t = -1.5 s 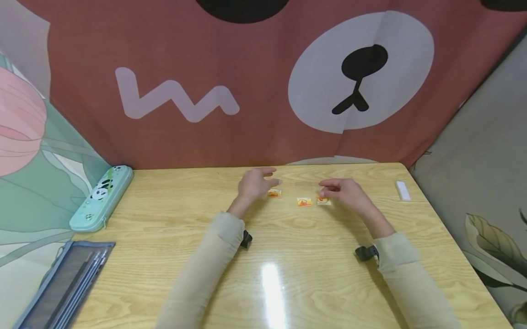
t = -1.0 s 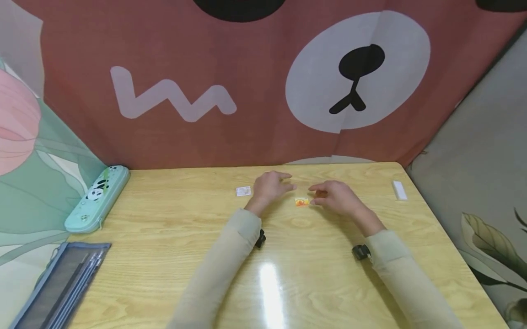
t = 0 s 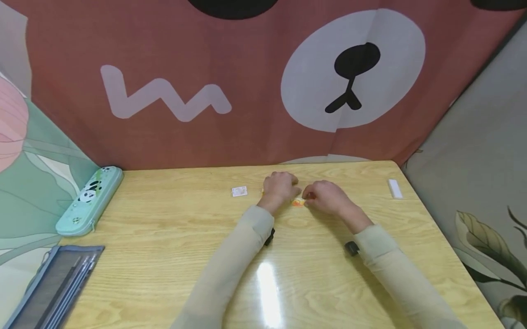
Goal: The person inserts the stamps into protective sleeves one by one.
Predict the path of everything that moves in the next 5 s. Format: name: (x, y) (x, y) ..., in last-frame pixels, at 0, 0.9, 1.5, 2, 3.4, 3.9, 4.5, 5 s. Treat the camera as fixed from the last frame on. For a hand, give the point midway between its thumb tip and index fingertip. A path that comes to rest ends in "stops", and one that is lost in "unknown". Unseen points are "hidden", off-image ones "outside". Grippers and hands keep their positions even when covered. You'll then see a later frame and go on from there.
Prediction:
orange and yellow stamp: (298, 203) (298, 203) (304, 202) (303, 188) (285, 186) (287, 185) stops
clear plastic stamp sleeve: hidden hidden (298, 186) (278, 172) (264, 179) (256, 175) (262, 180) (265, 180)
left hand: (302, 185) (300, 184) (297, 189) (285, 174) (264, 182) (259, 171) (261, 176) (261, 175)
right hand: (307, 201) (305, 203) (311, 202) (310, 192) (290, 188) stops

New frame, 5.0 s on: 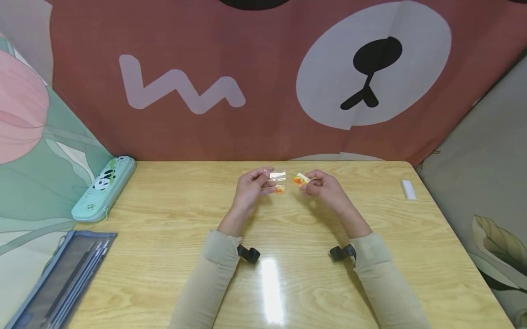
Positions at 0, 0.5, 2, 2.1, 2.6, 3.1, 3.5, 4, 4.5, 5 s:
orange and yellow stamp: (301, 179) (300, 179) (305, 174) (303, 174) (298, 180) (296, 184) (296, 185) (292, 184) stops
clear plastic stamp sleeve: (277, 176) (281, 177) (286, 179) (285, 178) (285, 179) (286, 184) stops
left hand: (273, 171) (282, 177) (285, 179) (286, 179) (285, 178) (289, 182) stops
right hand: (305, 184) (306, 178) (309, 174) (309, 174) (304, 180) (302, 184) stops

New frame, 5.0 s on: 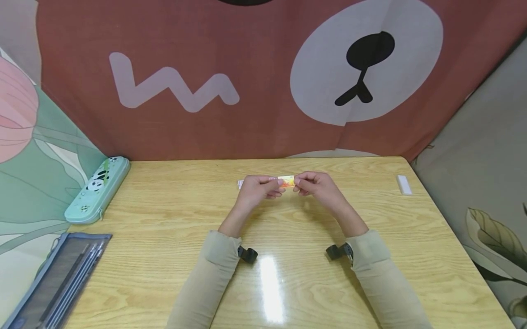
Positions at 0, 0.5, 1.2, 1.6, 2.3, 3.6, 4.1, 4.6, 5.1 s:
orange and yellow stamp: (287, 182) (285, 183) (286, 185) (285, 185) (284, 184) (285, 180) (289, 177) (298, 184) (300, 187)
clear plastic stamp sleeve: (285, 182) (284, 183) (285, 185) (284, 185) (284, 184) (285, 180) (288, 177) (297, 184) (300, 187)
left hand: (285, 182) (286, 183) (288, 184) (288, 185) (288, 184) (282, 177) (286, 174) (296, 182) (297, 185)
right hand: (296, 181) (294, 183) (294, 184) (294, 185) (294, 183) (310, 175) (332, 174) (333, 179) (334, 184)

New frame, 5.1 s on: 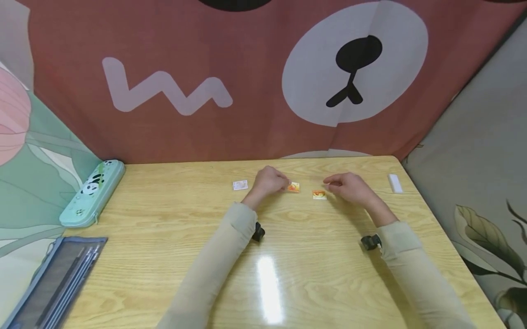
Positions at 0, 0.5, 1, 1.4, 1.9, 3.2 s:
orange stamp with red swirl: (319, 195) (319, 195) (318, 194) (318, 196) (318, 194) (335, 178)
left hand: (291, 185) (288, 178) (288, 177) (295, 173) (307, 173) (322, 178)
right hand: (327, 183) (324, 190) (321, 194) (322, 195) (321, 194) (338, 177)

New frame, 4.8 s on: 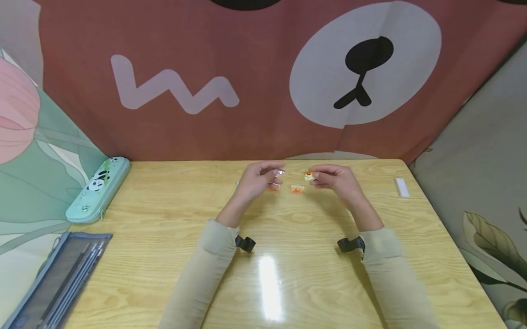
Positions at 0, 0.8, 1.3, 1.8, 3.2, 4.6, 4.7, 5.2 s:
orange stamp with red swirl: (311, 175) (296, 181) (299, 177) (298, 177) (298, 177) (296, 176) stops
left hand: (284, 169) (280, 176) (282, 177) (277, 177) (279, 178) stops
right hand: (314, 172) (302, 175) (305, 175) (305, 176) (304, 176) (302, 176) (302, 176) (301, 180)

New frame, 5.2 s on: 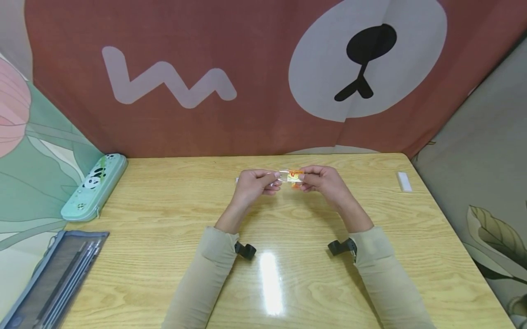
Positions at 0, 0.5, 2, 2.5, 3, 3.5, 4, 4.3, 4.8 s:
orange stamp with red swirl: (295, 175) (294, 178) (292, 179) (289, 180) (289, 182) stops

